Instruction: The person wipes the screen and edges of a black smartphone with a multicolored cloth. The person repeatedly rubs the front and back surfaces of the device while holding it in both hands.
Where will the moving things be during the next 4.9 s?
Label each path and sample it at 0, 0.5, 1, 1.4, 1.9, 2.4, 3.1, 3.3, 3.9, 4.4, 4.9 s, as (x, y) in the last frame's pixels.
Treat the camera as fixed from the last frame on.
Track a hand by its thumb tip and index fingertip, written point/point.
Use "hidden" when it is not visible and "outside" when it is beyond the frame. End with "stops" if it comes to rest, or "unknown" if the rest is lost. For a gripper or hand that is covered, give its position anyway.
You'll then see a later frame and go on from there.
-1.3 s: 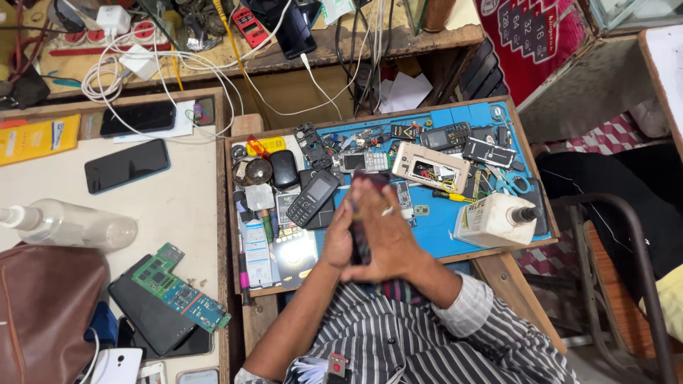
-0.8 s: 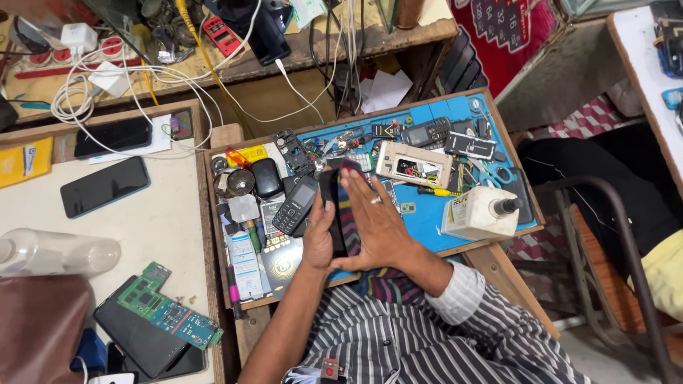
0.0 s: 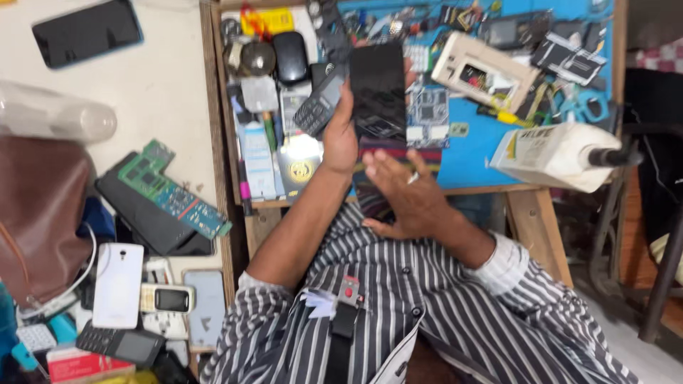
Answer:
black smartphone: (378, 101) (370, 109) (372, 99) (379, 109) (356, 120) (373, 112) (346, 111) (380, 137) (364, 103) (381, 117) (389, 131)
multicolored striped cloth: (393, 165) (399, 147) (388, 144) (384, 146) (388, 143) (377, 154) (374, 168) (379, 164) (416, 166) (440, 172) (443, 174)
left hand: (341, 82)/(380, 50) (340, 90)/(366, 50) (330, 88)/(360, 55) (352, 80)/(391, 56) (336, 84)/(371, 58) (341, 93)/(378, 70) (312, 92)/(341, 57) (346, 104)/(385, 85) (322, 82)/(370, 57) (353, 103)/(377, 67) (381, 140)/(387, 75)
right hand: (359, 221)/(365, 161) (362, 182)/(411, 107) (354, 224)/(364, 138) (369, 207)/(372, 118) (362, 178)/(388, 75) (360, 205)/(369, 113) (346, 233)/(341, 152) (359, 197)/(378, 112) (426, 203)/(408, 187) (460, 171)/(473, 162) (465, 157)/(482, 156)

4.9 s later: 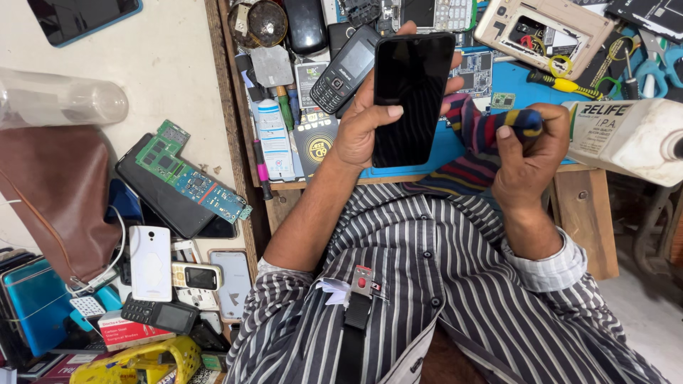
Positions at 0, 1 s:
black smartphone: (411, 98) (438, 97)
multicolored striped cloth: (475, 144) (460, 162)
left hand: (400, 112)/(411, 23) (469, 120)/(405, 36)
right hand: (503, 125)/(524, 123) (444, 143)/(457, 126)

